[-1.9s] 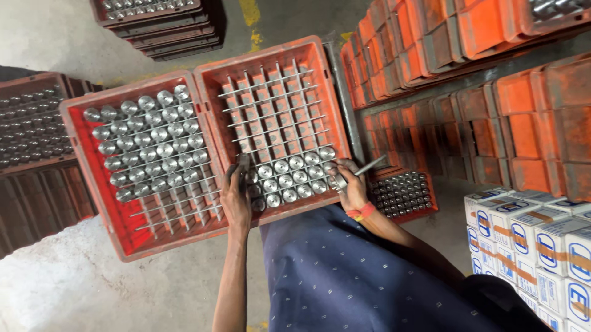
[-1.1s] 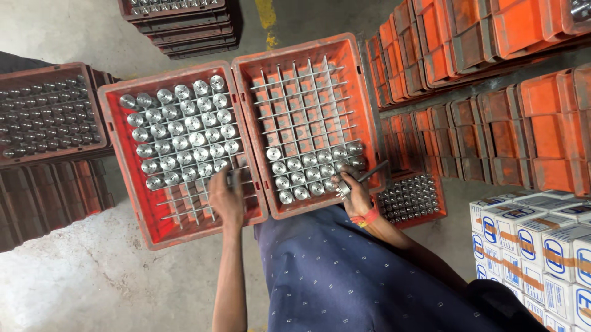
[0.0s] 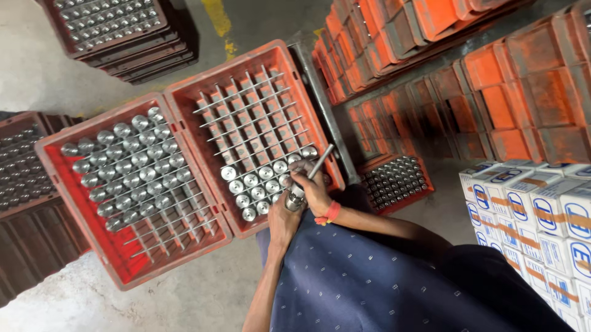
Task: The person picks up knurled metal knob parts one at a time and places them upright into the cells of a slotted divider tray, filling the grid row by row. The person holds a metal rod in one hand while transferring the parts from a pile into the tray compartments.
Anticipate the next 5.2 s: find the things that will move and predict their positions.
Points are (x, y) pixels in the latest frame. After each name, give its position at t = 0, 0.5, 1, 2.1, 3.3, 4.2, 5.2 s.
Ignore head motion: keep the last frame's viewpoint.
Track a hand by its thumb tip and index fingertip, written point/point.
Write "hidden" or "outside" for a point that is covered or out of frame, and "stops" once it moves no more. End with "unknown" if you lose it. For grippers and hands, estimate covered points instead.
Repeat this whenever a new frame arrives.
metal rod gauge tool: (312, 172) (341, 151) (346, 167) (316, 166) (381, 156) (332, 173) (322, 163)
shiny metal cylinder: (293, 201) (273, 188) (243, 166) stops
shiny metal cylinder: (162, 203) (162, 203) (162, 203) (294, 197) (258, 159) stops
shiny metal cylinder: (147, 209) (147, 209) (147, 209) (147, 209) (147, 209) (138, 222) (308, 190)
left hand: (305, 203)/(293, 196) (284, 192)/(265, 181) (211, 196)/(205, 188) (303, 199)/(293, 192) (221, 188)/(214, 185) (156, 218)/(134, 215) (323, 198)/(312, 186)
right hand: (293, 174)/(292, 169) (319, 150)/(318, 146) (325, 166)/(322, 161) (295, 169)/(295, 165) (360, 158)/(358, 151) (310, 173)/(308, 170) (303, 168)/(300, 165)

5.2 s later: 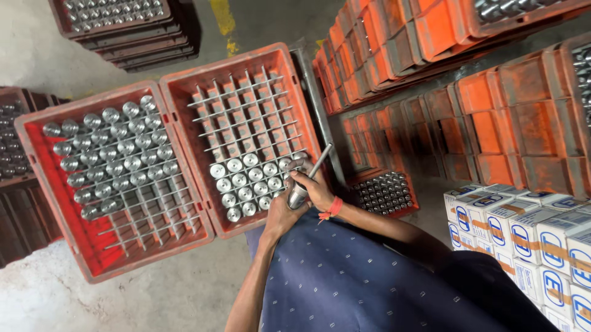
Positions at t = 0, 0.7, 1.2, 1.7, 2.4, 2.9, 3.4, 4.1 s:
metal rod gauge tool: (313, 171) (359, 169) (335, 172) (300, 179) (329, 172) (356, 168) (344, 177) (299, 178)
shiny metal cylinder: (296, 196) (266, 155) stops
shiny metal cylinder: (108, 207) (108, 207) (114, 205) (194, 201) (302, 197) (258, 166) (280, 149) (280, 149)
shiny metal cylinder: (90, 213) (90, 213) (90, 213) (90, 213) (90, 213) (90, 213) (90, 213) (230, 201)
left hand: (310, 206)/(300, 193) (215, 180)/(209, 172) (131, 202)/(109, 202) (219, 195)/(214, 199) (308, 206)/(298, 191) (254, 177)/(254, 163) (109, 208)/(80, 201) (243, 197)/(237, 196)
right hand: (293, 174)/(290, 170) (341, 164)/(339, 159) (317, 168)/(315, 162) (279, 184)/(278, 178) (309, 168)/(308, 165) (335, 166)/(334, 160) (325, 176)/(324, 170) (276, 184)/(273, 178)

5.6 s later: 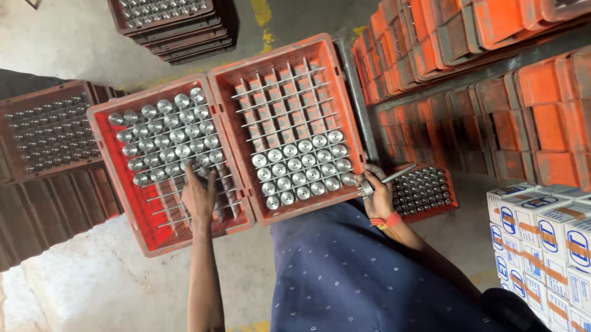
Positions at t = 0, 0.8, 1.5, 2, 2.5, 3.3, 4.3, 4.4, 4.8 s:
metal rod gauge tool: (387, 180) (341, 174) (356, 174) (406, 158) (376, 173) (344, 174) (391, 150) (395, 151) (378, 169)
shiny metal cylinder: (216, 156) (235, 184) (334, 199) (260, 150) (251, 140) (251, 140) (251, 140) (251, 140) (251, 135)
shiny metal cylinder: (202, 160) (202, 160) (202, 160) (202, 160) (202, 160) (229, 182) (289, 166) (275, 149) (270, 140)
left hand: (214, 172)/(191, 160) (259, 180)/(255, 185) (338, 212)/(337, 198) (266, 161)/(248, 145) (225, 170)/(220, 163) (251, 177)/(247, 180) (301, 170)/(280, 156) (281, 159)/(265, 143) (253, 137)/(245, 125)
right hand: (367, 173)/(365, 168) (318, 176)/(317, 170) (340, 180)/(324, 171) (398, 143)/(390, 141) (363, 164)/(358, 162) (330, 169)/(325, 167) (380, 136)/(374, 135) (383, 138)/(378, 137) (366, 159)/(362, 157)

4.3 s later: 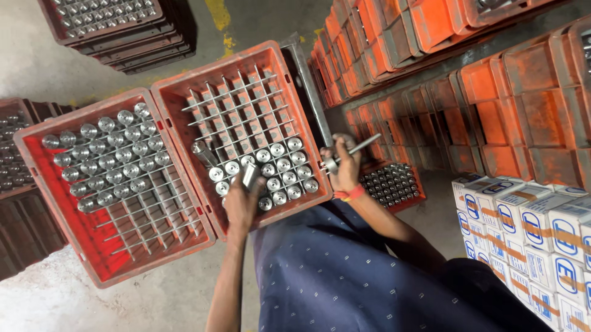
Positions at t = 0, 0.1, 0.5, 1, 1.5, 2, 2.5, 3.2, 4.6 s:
metal rod gauge tool: (352, 151) (356, 152) (342, 171) (348, 179) (330, 174) (298, 171) (309, 168) (348, 163) (308, 179)
shiny metal cylinder: (205, 154) (205, 154) (205, 148) (211, 147) (211, 147) (211, 147) (211, 147) (213, 134) (209, 158)
shiny metal cylinder: (249, 176) (232, 160) (225, 152) stops
shiny metal cylinder: (139, 185) (139, 185) (139, 185) (139, 185) (130, 199) (260, 207) (290, 199) (241, 146) (241, 146)
shiny metal cylinder: (122, 191) (122, 191) (122, 191) (122, 191) (122, 191) (122, 191) (122, 191) (122, 191) (190, 200)
left hand: (264, 179)/(243, 165) (242, 168)/(224, 153) (210, 149)/(200, 136) (166, 175)/(161, 178) (161, 191)/(137, 186) (279, 202)/(267, 196) (303, 204)/(288, 192) (222, 143)/(205, 121) (212, 190)/(212, 192)
right hand: (340, 138)/(335, 138) (344, 140)/(339, 139) (330, 161)/(326, 160) (335, 169)/(331, 165) (316, 167)/(313, 164) (280, 164)/(279, 166) (294, 162)/(289, 164) (336, 155)/(332, 155) (293, 174)/(289, 172)

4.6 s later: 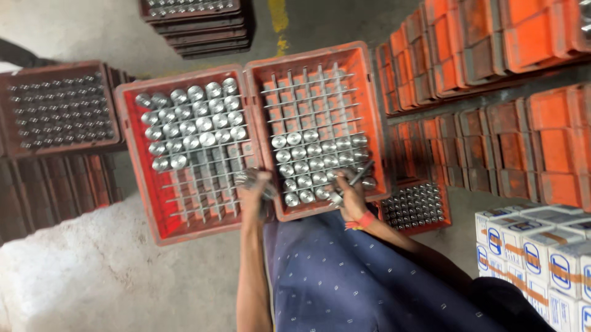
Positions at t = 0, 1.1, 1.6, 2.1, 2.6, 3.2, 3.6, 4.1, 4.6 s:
metal rod gauge tool: (352, 182) (403, 163) (396, 184) (366, 184) (353, 174) (378, 168) (413, 166) (409, 187) (372, 187)
shiny metal cylinder: (251, 179) (315, 139) (326, 134) stops
shiny metal cylinder: (178, 160) (178, 160) (178, 160) (171, 167) (312, 195) (359, 189) (333, 136) (341, 131) (341, 131)
shiny metal cylinder: (161, 164) (161, 164) (161, 164) (161, 164) (161, 164) (161, 164) (161, 164) (160, 167) (153, 184)
left hand: (266, 175)/(264, 177) (302, 157)/(310, 132) (200, 165)/(186, 163) (180, 172)/(158, 169) (317, 197)/(306, 189) (358, 200)/(349, 188) (319, 157)/(328, 131) (176, 169)/(153, 164) (156, 194)/(142, 182)
right hand: (338, 175)/(334, 173) (392, 151)/(388, 148) (382, 172)/(380, 170) (352, 172)/(348, 170) (340, 164)/(337, 163) (367, 156)/(362, 160) (403, 151)/(400, 150) (401, 173)/(396, 171) (358, 176)/(356, 173)

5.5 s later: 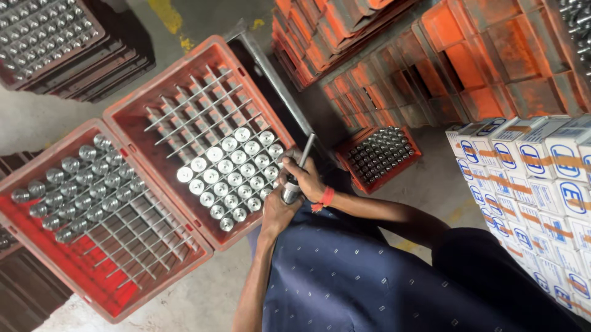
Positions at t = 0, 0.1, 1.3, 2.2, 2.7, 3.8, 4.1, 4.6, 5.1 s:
metal rod gauge tool: (301, 163) (314, 150) (328, 154) (273, 176) (295, 149) (319, 154) (311, 162) (284, 159) (293, 152)
shiny metal cylinder: (291, 192) (289, 188) (258, 121) stops
shiny metal cylinder: (138, 185) (138, 185) (138, 185) (260, 215) (275, 190) (174, 157) stops
shiny metal cylinder: (124, 195) (124, 195) (124, 195) (124, 195) (124, 195) (130, 185) (120, 227) (263, 200) (279, 189)
left hand: (303, 198)/(295, 189) (300, 194)/(288, 183) (160, 175)/(137, 172) (278, 210)/(268, 204) (289, 194)/(275, 181) (154, 176)/(132, 180) (150, 217)/(138, 208) (284, 192)/(271, 181) (298, 191)/(286, 181)
right hand: (283, 161)/(281, 164) (298, 144)/(297, 145) (312, 148)/(309, 147) (254, 173)/(253, 176) (280, 142)/(278, 145) (304, 149)/(301, 148) (297, 158)/(294, 157) (263, 156)/(264, 159) (277, 153)/(275, 155)

